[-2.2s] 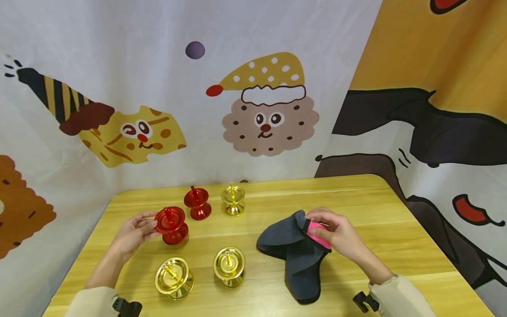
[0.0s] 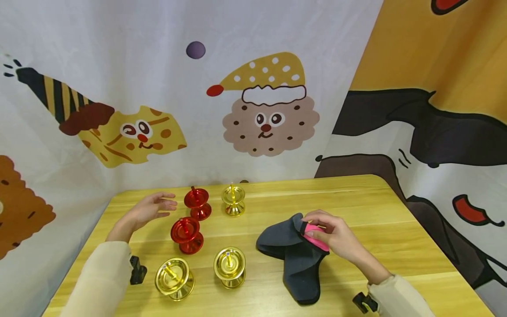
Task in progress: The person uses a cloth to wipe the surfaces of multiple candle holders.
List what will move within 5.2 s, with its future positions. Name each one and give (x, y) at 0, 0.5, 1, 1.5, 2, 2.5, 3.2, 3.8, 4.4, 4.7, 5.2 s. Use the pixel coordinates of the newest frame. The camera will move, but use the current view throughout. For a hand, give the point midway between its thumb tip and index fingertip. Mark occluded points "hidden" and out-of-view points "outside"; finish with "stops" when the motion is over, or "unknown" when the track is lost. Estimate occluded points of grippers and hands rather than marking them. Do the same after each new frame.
red metallic candle holder: (198, 203) (198, 203) (184, 207) (171, 197) (207, 191) (258, 218) (270, 223) (273, 221) (274, 220) (274, 219) (278, 222)
gray and pink cloth: (299, 253) (298, 253) (298, 253) (298, 252) (300, 249) (304, 237) (300, 246) (297, 251) (294, 254) (296, 252) (304, 247)
left hand: (173, 201) (181, 201) (174, 202) (166, 188) (198, 184) (253, 212) (266, 218) (269, 219) (275, 218) stops

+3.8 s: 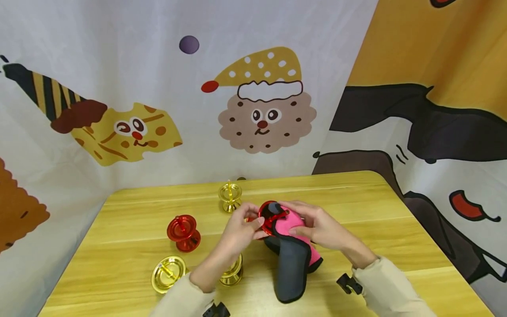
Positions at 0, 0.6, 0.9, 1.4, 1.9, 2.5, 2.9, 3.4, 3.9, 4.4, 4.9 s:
red metallic candle holder: (269, 219) (270, 218) (270, 217) (274, 219) (273, 224) (273, 226) (274, 220) (273, 217) (280, 227) (279, 238) (276, 224)
gray and pink cloth: (294, 249) (291, 252) (292, 250) (300, 245) (296, 251) (295, 251) (302, 241) (297, 245) (303, 253) stops
left hand: (265, 217) (272, 216) (272, 217) (269, 215) (274, 216) (273, 218) (268, 217) (268, 213) (273, 220) (276, 223) (270, 219)
right hand: (285, 219) (284, 220) (288, 216) (300, 210) (287, 222) (290, 221) (304, 204) (290, 218) (291, 221) (290, 228) (292, 222)

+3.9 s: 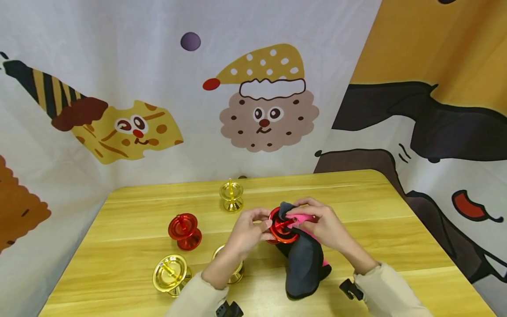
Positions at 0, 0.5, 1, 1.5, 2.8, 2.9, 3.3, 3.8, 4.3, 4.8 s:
red metallic candle holder: (281, 226) (281, 237) (278, 223) (277, 223) (282, 231) (277, 222) (281, 237) (279, 226) (278, 227) (269, 215)
left hand: (274, 219) (277, 222) (271, 218) (272, 219) (275, 221) (272, 219) (277, 223) (275, 221) (275, 220) (261, 205)
right hand: (293, 220) (291, 228) (294, 222) (294, 223) (294, 222) (292, 221) (295, 227) (291, 222) (292, 223) (309, 212)

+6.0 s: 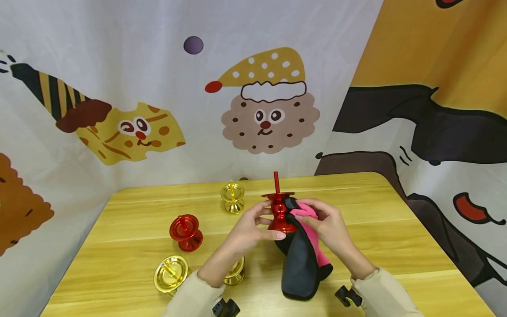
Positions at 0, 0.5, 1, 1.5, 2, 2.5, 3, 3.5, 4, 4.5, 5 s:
gray and pink cloth: (303, 249) (304, 253) (303, 254) (301, 254) (300, 254) (300, 256) (292, 255) (291, 252) (288, 256) (291, 254) (292, 253)
left hand: (282, 217) (283, 222) (283, 226) (284, 228) (282, 228) (281, 228) (281, 223) stops
right hand: (298, 211) (289, 216) (295, 220) (289, 220) (292, 221) (295, 219) (291, 222) (297, 218) (293, 220) stops

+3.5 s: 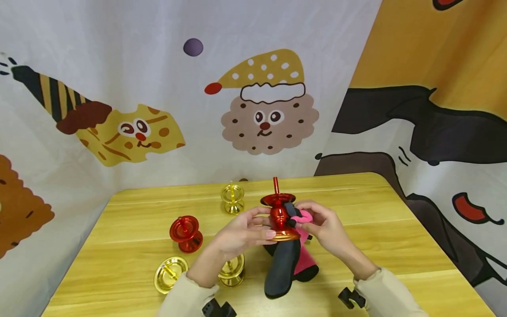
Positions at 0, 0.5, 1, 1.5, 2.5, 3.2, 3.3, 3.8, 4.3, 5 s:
red metallic candle holder: (280, 217) (278, 218) (278, 218) (276, 218) (276, 221) (285, 224) (284, 224) (276, 223) (251, 199) (191, 176)
left hand: (278, 223) (281, 223) (282, 224) (281, 223) (286, 226) (279, 214) (277, 208) (268, 204) (241, 184) (178, 162)

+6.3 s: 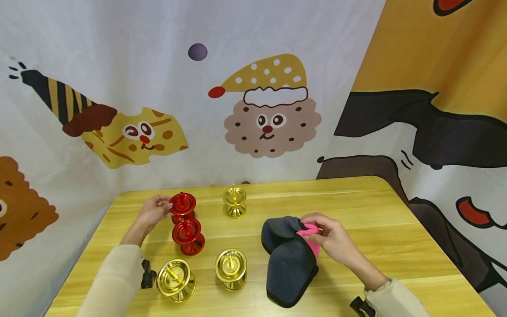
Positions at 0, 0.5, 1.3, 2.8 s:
red metallic candle holder: (183, 207) (189, 207) (195, 206) (195, 206)
gray and pink cloth: (290, 258) (291, 259) (298, 252) (343, 226)
right hand: (304, 231) (305, 231) (313, 219) (352, 206)

